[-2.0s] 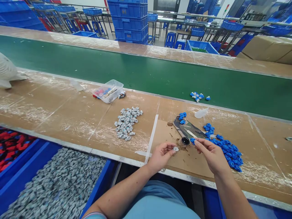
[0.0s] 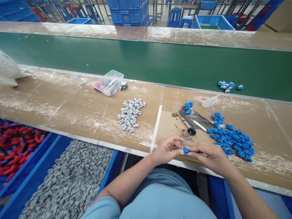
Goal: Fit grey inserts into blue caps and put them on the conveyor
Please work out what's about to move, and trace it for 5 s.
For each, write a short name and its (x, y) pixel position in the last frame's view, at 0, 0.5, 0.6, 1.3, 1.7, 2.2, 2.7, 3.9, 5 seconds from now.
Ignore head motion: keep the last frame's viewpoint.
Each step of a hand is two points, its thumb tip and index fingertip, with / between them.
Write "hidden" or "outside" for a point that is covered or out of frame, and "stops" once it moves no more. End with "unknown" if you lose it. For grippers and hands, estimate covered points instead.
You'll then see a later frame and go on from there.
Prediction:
blue plastic cap: (186, 150) (186, 153) (185, 150) (186, 150) (185, 149) (186, 150) (186, 154) (188, 161) (189, 160)
grey insert: (182, 151) (183, 153) (181, 151) hidden hidden (183, 152) (184, 155) (185, 161) (186, 161)
left hand: (186, 154)/(185, 142) (185, 156)/(186, 146) (185, 153)/(184, 144) (182, 154)/(186, 145) (180, 154)/(186, 144) (184, 155)/(184, 151) (184, 157)/(179, 159) (185, 165)/(182, 165) (187, 161)/(187, 168)
right hand: (190, 152)/(185, 152) (191, 155)/(185, 154) (189, 154)/(184, 152) (189, 154)/(185, 150) (189, 152)/(183, 150) (189, 153)/(185, 150) (189, 156)/(184, 154) (189, 163)/(184, 158) (189, 163)/(186, 163)

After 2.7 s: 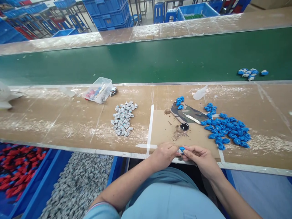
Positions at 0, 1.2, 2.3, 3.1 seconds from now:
blue plastic cap: (182, 149) (183, 156) (184, 155) (183, 153)
grey insert: (179, 151) (180, 157) (181, 156) (180, 152)
left hand: (180, 153)/(177, 155) (181, 160)/(180, 161) (183, 156)/(185, 163) (182, 155)/(182, 150)
right hand: (185, 152)/(181, 150) (185, 158)/(181, 153) (186, 158)/(183, 158) (185, 158)/(184, 153)

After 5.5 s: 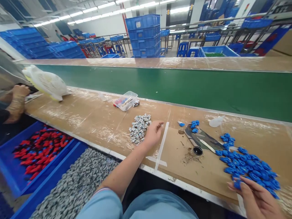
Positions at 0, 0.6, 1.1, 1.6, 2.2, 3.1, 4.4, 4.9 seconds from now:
blue plastic cap: (237, 183) (206, 155) (199, 150) (205, 151) (188, 163) (190, 166) (192, 166) (176, 122)
grey insert: (162, 125) (184, 158) (185, 158) (185, 160) (184, 163) (185, 167) (188, 167) (174, 122)
left hand: (162, 128)/(165, 124) (188, 163)/(186, 157) (188, 162)/(187, 157) (188, 164)/(187, 159) (189, 168)/(189, 161) (190, 169)/(190, 165) (189, 168)/(188, 172) (174, 124)/(174, 125)
right hand: (240, 185)/(239, 178) (209, 158)/(206, 151) (205, 153)/(200, 149) (207, 152)/(206, 150) (193, 167)/(189, 163) (193, 171)/(192, 167) (197, 172)/(193, 165) unknown

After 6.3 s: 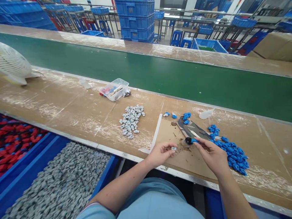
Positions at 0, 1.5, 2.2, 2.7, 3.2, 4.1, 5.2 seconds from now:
blue plastic cap: (194, 141) (181, 155) (182, 154) (166, 116) stops
grey insert: (174, 148) (177, 155) (177, 155) (162, 117) (163, 114) stops
blue plastic cap: hidden hidden hidden hidden (208, 155) (192, 141) (180, 156)
grey insert: hidden hidden hidden hidden hidden (161, 134) (176, 156)
left hand: (179, 152)/(177, 147) (180, 158)/(180, 157) (179, 157)/(178, 164) (163, 118)/(164, 117) (141, 114)/(144, 117) (163, 135)/(161, 132) (181, 161)/(180, 152)
right hand: (195, 143)/(193, 139) (183, 160)/(180, 155) (183, 159)/(180, 156) unknown

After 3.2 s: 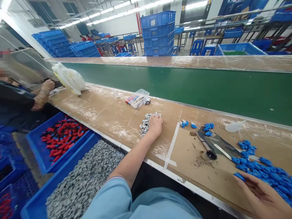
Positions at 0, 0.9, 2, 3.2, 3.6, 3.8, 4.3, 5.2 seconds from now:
blue plastic cap: (239, 176) (216, 155) (200, 170) (202, 167) (200, 167) (201, 166) (183, 125) (182, 125)
grey insert: hidden (179, 142) (195, 169) (196, 168) (196, 168) (196, 166) (180, 123) (179, 123)
blue plastic cap: hidden hidden hidden hidden hidden hidden (261, 185) (223, 159)
left hand: (159, 121)/(162, 124) (181, 144)/(179, 141) (202, 176)/(200, 166) (202, 172)/(200, 166) (197, 169)/(197, 168) (197, 167)/(197, 165) (178, 127)/(180, 122) (156, 137)/(160, 137)
right hand: (234, 179)/(235, 173) (219, 158)/(216, 154) (205, 173)/(198, 169) (204, 172)/(200, 164) (202, 173)/(199, 165) (207, 173)/(202, 165) (245, 171)/(249, 175) (225, 164)/(222, 157)

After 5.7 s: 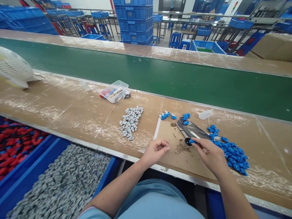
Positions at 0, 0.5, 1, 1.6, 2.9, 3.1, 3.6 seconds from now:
blue plastic cap: (191, 141) (197, 141) (179, 150) (179, 154) (176, 146) (167, 125) (166, 117)
grey insert: (167, 145) (174, 146) (175, 150) (176, 155) (173, 147) (164, 126) (163, 117)
left hand: (171, 148)/(169, 148) (176, 147)/(176, 144) (180, 154)/(179, 149) (181, 160)/(178, 156) (173, 148)/(176, 148) (165, 127)/(166, 128) (155, 128)/(156, 123)
right hand: (195, 143)/(192, 140) (199, 143)/(197, 140) (182, 153)/(179, 149) (182, 157)/(177, 157) (197, 156)/(193, 151) (222, 151)/(220, 150) unknown

